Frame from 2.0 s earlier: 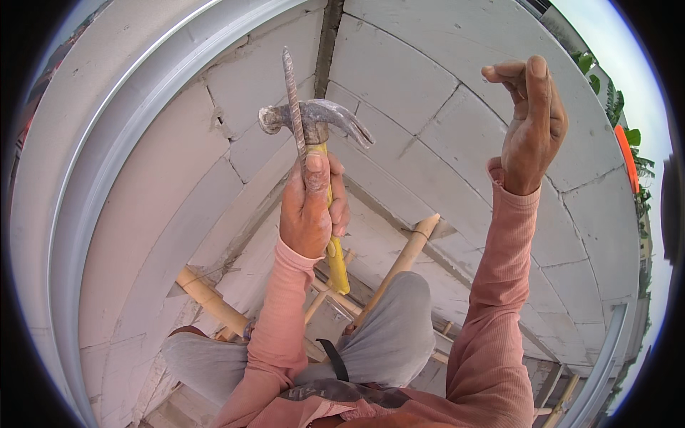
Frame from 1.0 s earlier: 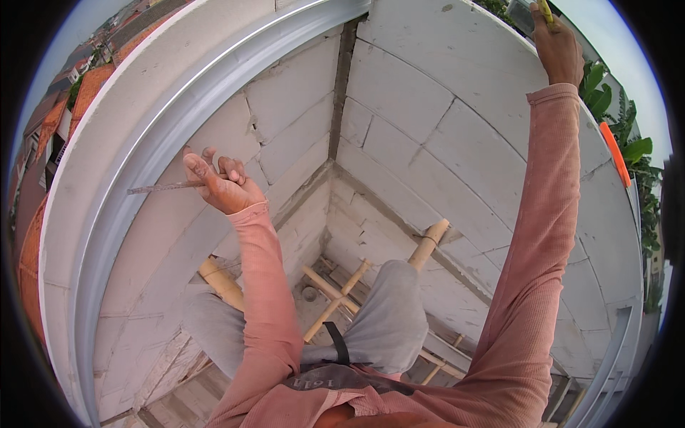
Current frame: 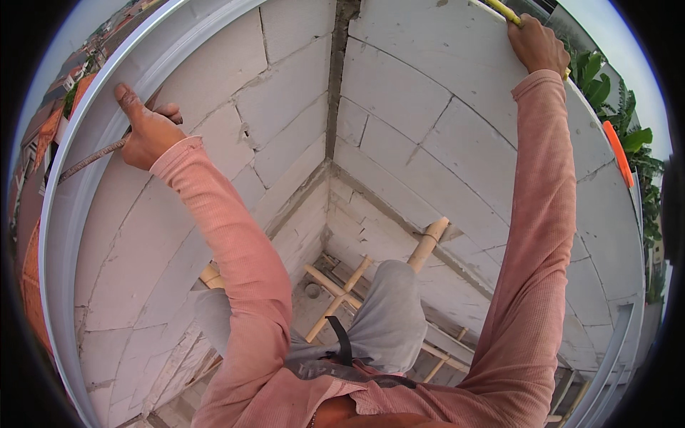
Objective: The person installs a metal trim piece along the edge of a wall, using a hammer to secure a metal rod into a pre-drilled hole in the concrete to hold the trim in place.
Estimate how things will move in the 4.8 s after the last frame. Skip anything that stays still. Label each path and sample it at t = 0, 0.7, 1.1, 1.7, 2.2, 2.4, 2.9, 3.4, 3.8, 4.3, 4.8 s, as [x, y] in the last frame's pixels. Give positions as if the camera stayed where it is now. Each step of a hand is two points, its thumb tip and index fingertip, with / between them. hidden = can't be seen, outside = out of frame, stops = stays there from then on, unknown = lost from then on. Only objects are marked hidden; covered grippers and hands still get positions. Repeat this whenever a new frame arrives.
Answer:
yellow-handled claw hammer: [501, 9] outside [619, 112] [491, 170] [451, 193] [428, 203] [414, 208] [439, 207] [485, 212] [416, 96] [342, 76]
short ribbed steel rod: [109, 149] [116, 180] [121, 179] [126, 188] [131, 247] [156, 279] [378, 211] [366, 111] [386, 21] [366, 13] [360, 17]
long silver metal channel: [98, 128] [80, 204] [77, 214] [83, 210] [79, 195] stops
left hand: [128, 80]/[158, 105] [137, 104]/[163, 113] [147, 99]/[161, 101] [113, 174]/[161, 109] [131, 288]/[134, 198] [175, 295]/[183, 228] [378, 184]/[384, 185] [363, 98]/[374, 108] [375, 13]/[386, 18] [354, 7]/[362, 5] [336, 12]/[343, 13]
right hand: [512, 20]/[521, 22] [524, 18]/[530, 18] [579, 100]/[562, 123] [458, 186]/[455, 214] [421, 211]/[419, 232] [403, 219]/[397, 238] [381, 228]/[378, 225] [415, 227]/[402, 227] [443, 218]/[442, 200] [378, 104]/[390, 98] [344, 99]/[354, 90]

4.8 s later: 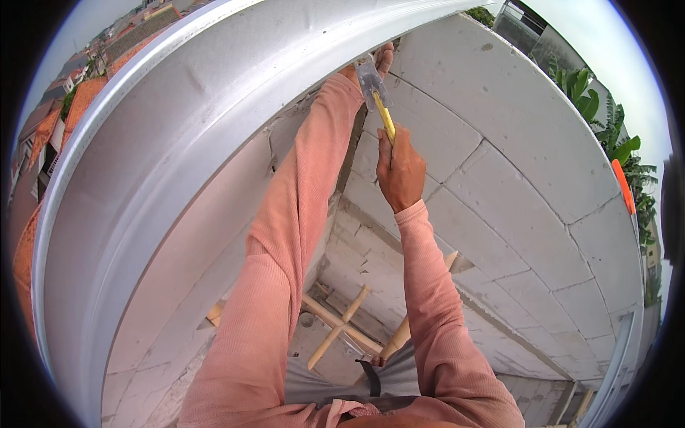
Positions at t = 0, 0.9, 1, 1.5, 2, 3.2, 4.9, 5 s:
yellow-handled claw hammer: [383, 113] [408, 98] [407, 104] [423, 145] [418, 126] [462, 172] [490, 184] [492, 184]
short ribbed steel rod: [396, 50] [381, 56] [380, 57] [396, 77] [400, 50] [375, 87] hidden hidden
left hand: [372, 41]/[379, 43] [384, 38]/[396, 37] [381, 38]/[392, 37] [383, 52]/[392, 56] [389, 40]/[398, 38] [376, 65]/[387, 76] [388, 49]/[377, 53] [387, 48]/[376, 51]
right hand: [384, 139]/[395, 130] [398, 122]/[408, 120] [397, 126]/[406, 124] [404, 168]/[406, 169] [392, 148]/[396, 148] [429, 181]/[428, 179] [453, 189]/[450, 192] [455, 189]/[450, 192]

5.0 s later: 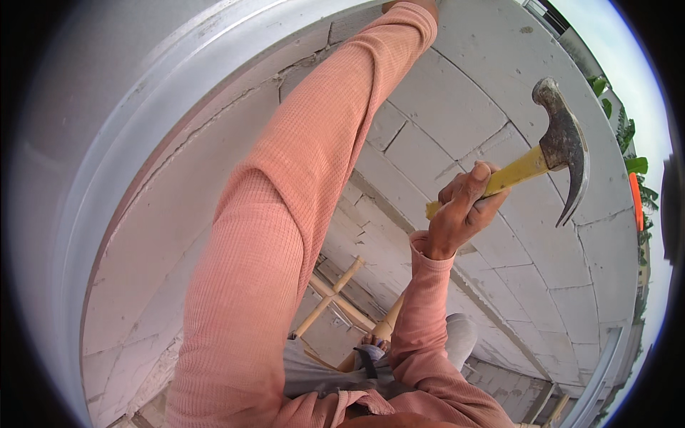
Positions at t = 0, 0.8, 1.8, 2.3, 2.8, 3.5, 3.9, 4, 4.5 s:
yellow-handled claw hammer: [520, 169] [518, 170] [537, 189] [491, 164] [456, 142] [450, 69] [444, 72] [456, 99] [451, 83]
short ribbed steel rod: hidden hidden hidden [429, 22] [422, 8] [432, 17] [437, 22] [439, 24] hidden
left hand: [414, 13]/[401, 15] [410, 8]/[421, 17] [405, 28]/[414, 40] [424, 11]/[438, 23] outside/[434, 9] [427, 3]/[435, 5] [424, 4]/[429, 7] [431, 5]/[435, 7] [427, 2]/[430, 2]
right hand: [482, 167]/[474, 170] [483, 170]/[472, 168] [506, 190]/[487, 183] [454, 180]/[440, 168] [429, 162]/[424, 153] [430, 90]/[438, 91] [427, 87]/[433, 92] [431, 92]/[439, 97] [428, 88]/[434, 91]

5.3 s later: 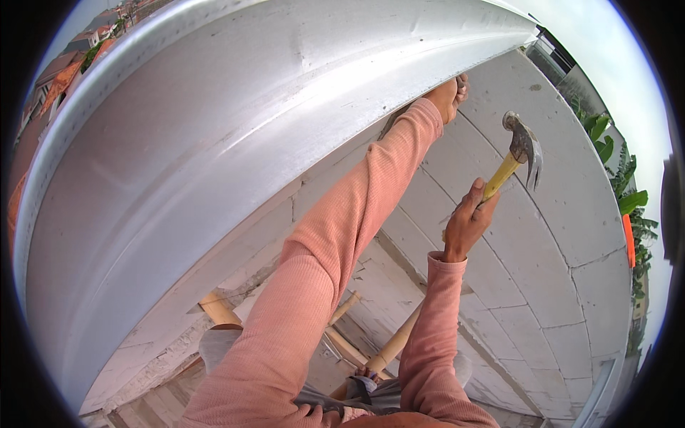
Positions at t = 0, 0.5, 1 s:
yellow-handled claw hammer: [502, 174] [514, 186] [527, 167]
short ribbed steel rod: hidden [424, 96] [376, 140]
left hand: [453, 67]/[463, 74] [424, 93]/[431, 104] [374, 172]/[363, 191]
right hand: [480, 184]/[474, 192] [489, 193]/[480, 201] [488, 149]/[457, 139]

